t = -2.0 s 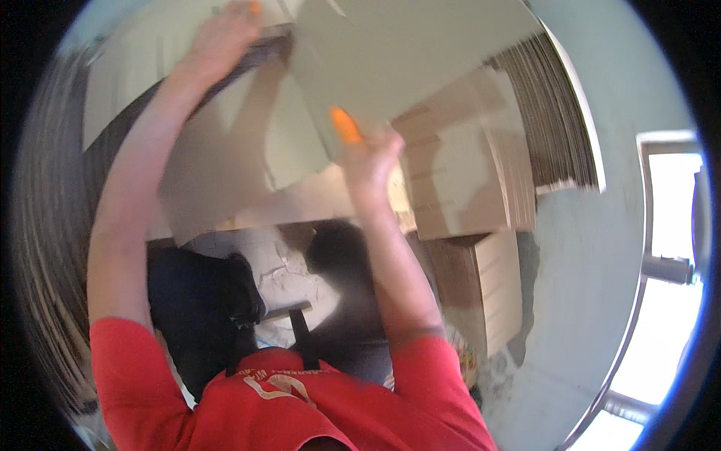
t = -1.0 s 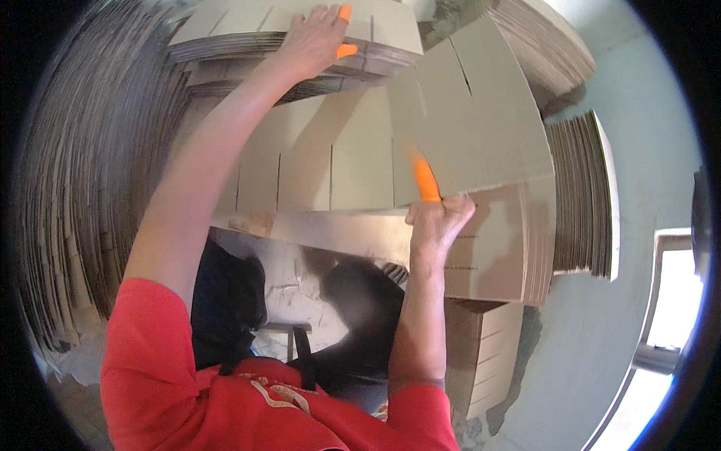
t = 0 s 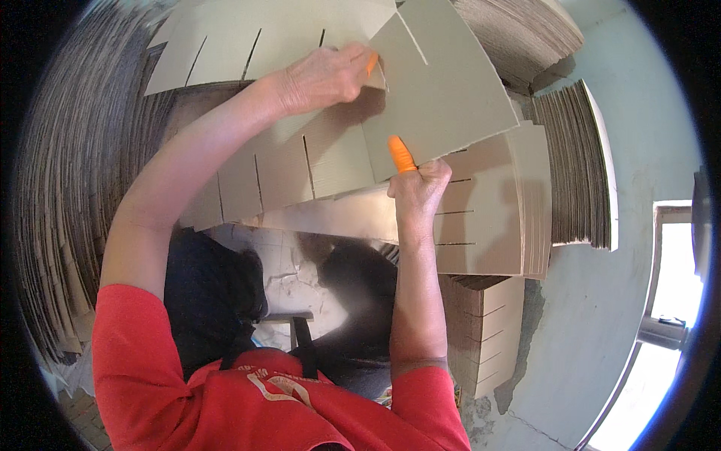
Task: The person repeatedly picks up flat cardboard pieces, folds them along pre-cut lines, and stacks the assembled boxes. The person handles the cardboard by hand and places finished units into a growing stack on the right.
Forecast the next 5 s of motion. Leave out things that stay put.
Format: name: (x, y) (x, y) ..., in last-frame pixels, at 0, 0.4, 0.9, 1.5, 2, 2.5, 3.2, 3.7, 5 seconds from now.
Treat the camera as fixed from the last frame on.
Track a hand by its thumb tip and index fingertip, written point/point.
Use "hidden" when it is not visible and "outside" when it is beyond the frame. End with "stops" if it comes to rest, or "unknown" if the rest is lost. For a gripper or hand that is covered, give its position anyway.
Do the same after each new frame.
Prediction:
short slotted cardboard sheet: (439, 90) (434, 88) (426, 90) (425, 88) (426, 88) (381, 42) (420, 169) stops
long slotted cardboard strip: (287, 169) hidden hidden hidden (291, 180) (325, 258) (287, 237) stops
long slotted cardboard strip: hidden hidden hidden hidden hidden (316, 197) (319, 140) (319, 140) (286, 158)
long slotted cardboard strip: (270, 45) (271, 130) (295, 141) (291, 143) (295, 153) (300, 166) (261, 139) stops
long slotted cardboard strip: hidden (273, 14) (245, 19) (237, 19) (265, 52) (276, 126) (285, 110) stops
short slotted cardboard sheet: hidden hidden hidden hidden hidden (498, 208) (488, 191) (533, 167) (431, 164)
left hand: (343, 79)/(362, 58) (355, 169)/(362, 151) (293, 26)/(302, 9) (327, 2)/outside (347, 72)/(364, 56) (314, 67)/(327, 39) (253, 127)/(249, 81) (281, 166)/(283, 137) (273, 138)/(276, 125)
right hand: (409, 162)/(397, 145) (417, 143)/(427, 137) (408, 147)/(417, 149) (402, 150)/(411, 156) (407, 142)/(466, 113) (396, 78)/(394, 56) (501, 228)/(532, 212) (549, 225)/(563, 226) (492, 186)/(526, 123)

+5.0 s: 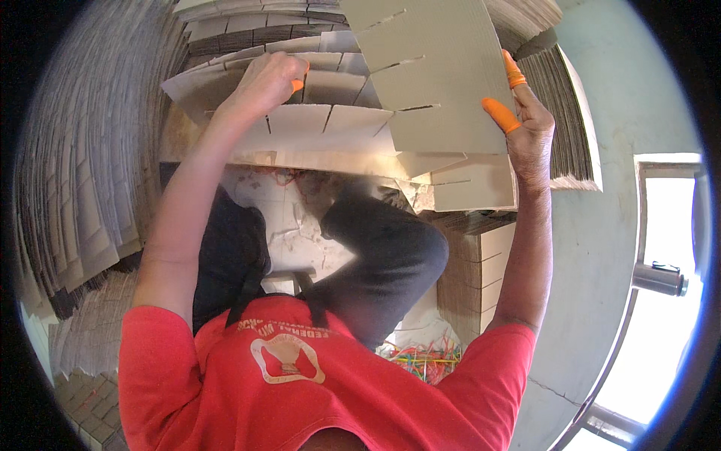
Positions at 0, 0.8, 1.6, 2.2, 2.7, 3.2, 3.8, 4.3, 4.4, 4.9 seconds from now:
short slotted cardboard sheet: (421, 102) (421, 102) (421, 102) (421, 102) (421, 102) (426, 113) (449, 129) stops
long slotted cardboard strip: (310, 126) (310, 126) (310, 126) (310, 126) (310, 126) (315, 144) (336, 133) (360, 151) stops
long slotted cardboard strip: (306, 43) (298, 43) (279, 49) (282, 47) (287, 44) (266, 34) stops
short slotted cardboard sheet: (434, 73) (413, 77) (374, 75) (364, 69) (358, 91) (369, 102) (384, 106) (391, 111) stops
left hand: (293, 79)/(297, 68) (294, 39)/(288, 30) (289, 39)/(285, 36) (286, 39)/(279, 33) (291, 30)/(295, 13) (362, 139)/(359, 125) (347, 104)/(353, 103) (390, 133)/(406, 109) (389, 149)/(408, 119) (386, 188)/(405, 148)
right hand: (481, 104)/(501, 56) (469, 117)/(485, 71) (426, 117)/(418, 69) (419, 131)/(418, 73) (395, 141)/(374, 91) (423, 160)/(425, 155) (384, 155)/(388, 153) (349, 221)/(348, 204) (350, 221)/(347, 201) (495, 177)/(517, 166)

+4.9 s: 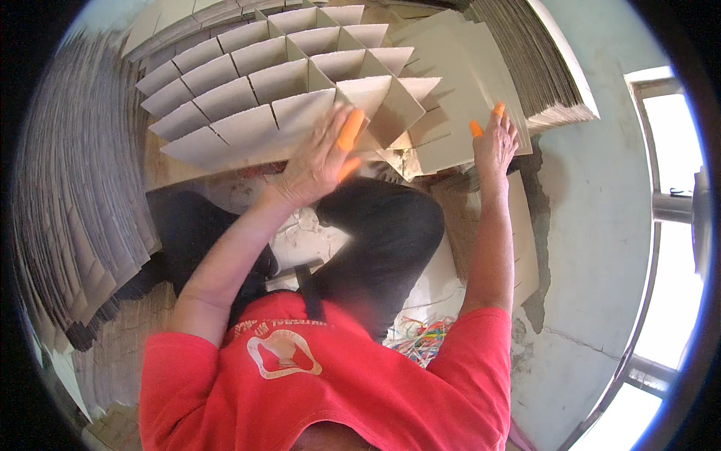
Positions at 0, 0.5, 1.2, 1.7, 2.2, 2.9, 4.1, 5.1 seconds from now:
long slotted cardboard strip: (276, 122) (276, 122) (244, 136) (244, 136) (244, 136) (266, 125) (226, 143) (256, 129)
short slotted cardboard sheet: (453, 90) (458, 88) (318, 30) (275, 35) (252, 57) (260, 94) hidden hidden
short slotted cardboard sheet: hidden hidden hidden hidden (439, 73) (439, 73) (158, 77) (169, 98)
left hand: (355, 161)/(356, 113) (331, 197)/(336, 159) (249, 124)/(247, 113) (250, 120)/(248, 116) (254, 119)/(250, 114) (230, 131)/(220, 101) (213, 139)/(210, 132) (217, 130)/(213, 122)
right hand: (477, 124)/(497, 107) (489, 119)/(502, 102) (385, 30)/outside (332, 28)/outside (307, 56)/(295, 23) (450, 84)/(466, 61) (264, 18)/outside (225, 116)/(220, 95)

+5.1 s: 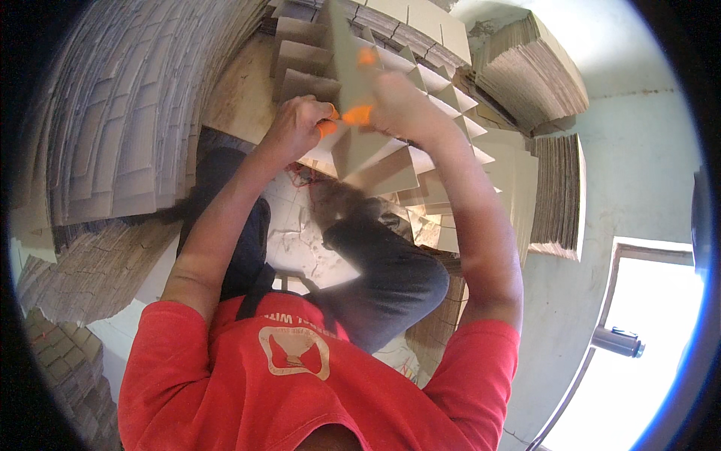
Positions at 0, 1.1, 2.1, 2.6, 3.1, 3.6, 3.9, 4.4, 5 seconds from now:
interlocked cardboard divider grid: (377, 101) (433, 37) hidden hidden hidden hidden hidden hidden hidden
short slotted cardboard sheet: (496, 186) (496, 186) (493, 197) (549, 145) (519, 122) (500, 115) (502, 120) (514, 124) (510, 121)
long slotted cardboard strip: hidden hidden (389, 1) (389, 1) (382, 1) outside outside (370, 20) (357, 90)
left hand: (330, 125)/(332, 117) (435, 42)/(424, 39) unknown
right hand: (357, 124)/(360, 102) (495, 170)/(522, 161) (508, 232)/(521, 226) (535, 204)/(539, 203) (499, 162)/(495, 162) (476, 161)/(475, 153) (475, 162)/(474, 155) (480, 160)/(477, 152) (459, 154)/(458, 151)

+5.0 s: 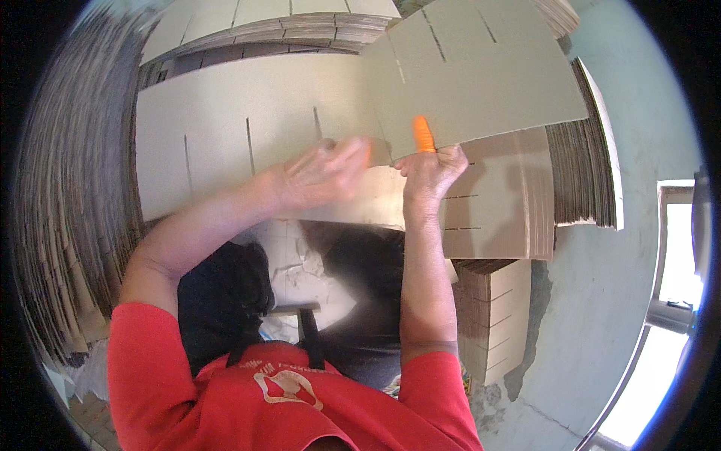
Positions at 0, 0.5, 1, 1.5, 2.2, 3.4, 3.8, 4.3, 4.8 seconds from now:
short slotted cardboard sheet: (467, 73) (403, 83) (434, 91) (460, 90) (406, 67) (454, 63) (450, 68) (446, 70) (423, 65)
long slotted cardboard strip: (259, 124) (304, 148) (300, 140) (287, 145) (299, 156) (303, 173) (304, 181) (310, 167) (296, 147)
long slotted cardboard strip: (265, 11) outside (254, 3) (239, 31) (248, 19) (265, 75) (266, 87) hidden hidden
long slotted cardboard strip: hidden hidden hidden hidden hidden outside outside outside (250, 9)
left hand: (339, 168)/(356, 151) (266, 9)/outside (312, 3)/outside (312, 27)/(325, 4) (273, 25)/(289, 1) (312, 109)/(331, 84) (316, 111)/(328, 89) (364, 108)/(357, 44) (292, 18)/(301, 4)
right hand: (422, 142)/(417, 141) (389, 124)/(386, 116) (393, 136)/(399, 130) (406, 141)/(410, 128) (390, 122)/(392, 116) (440, 141)/(434, 141) (447, 145)/(431, 128) (429, 146)/(432, 129) (410, 145)/(411, 120)

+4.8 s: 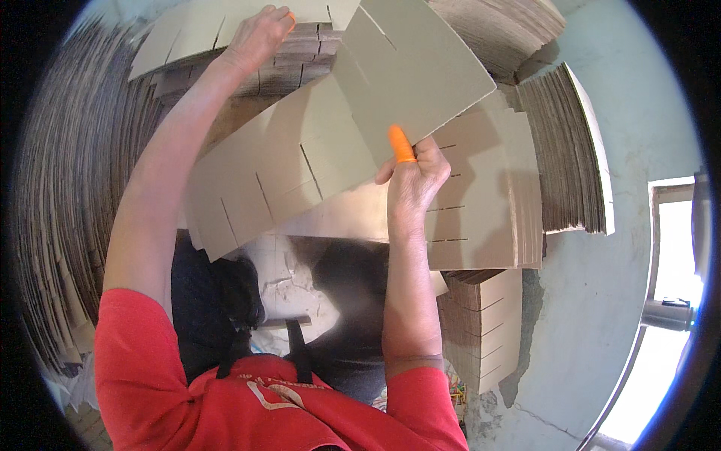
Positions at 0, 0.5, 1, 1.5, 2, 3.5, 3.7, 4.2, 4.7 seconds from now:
short slotted cardboard sheet: (408, 79) (414, 75) (420, 79) (410, 80) (417, 84) (305, 91) (382, 174) stops
long slotted cardboard strip: (282, 163) (285, 182) (284, 207) hidden hidden (268, 197) (291, 194) (291, 194) (292, 202)
long slotted cardboard strip: (237, 25) (254, 57) (252, 110) (276, 162) (289, 157) (288, 136) (275, 135) stops
long slotted cardboard strip: hidden hidden (248, 20) (232, 21) (242, 22) (220, 113) (258, 111) (248, 149) (248, 149)
short slotted cardboard sheet: hidden hidden (483, 196) (483, 196) (483, 196) (483, 196) (483, 196) (485, 188) (518, 181)
left hand: (279, 33)/(289, 18) (311, 89)/(328, 74) (338, 140)/(347, 125) (281, 28)/(280, 11) (295, 16)/(296, 8) (287, 94)/(275, 39) (261, 111)/(248, 62) (275, 154)/(269, 109) (275, 195)/(272, 184)
right hand: (394, 160)/(394, 135) (393, 157)/(398, 132) (420, 149)/(410, 138) (416, 168)/(415, 139) (408, 142)/(414, 151) (333, 92)/(327, 83) (443, 102)/(459, 78) (508, 211)/(519, 195) (571, 157)/(596, 119)

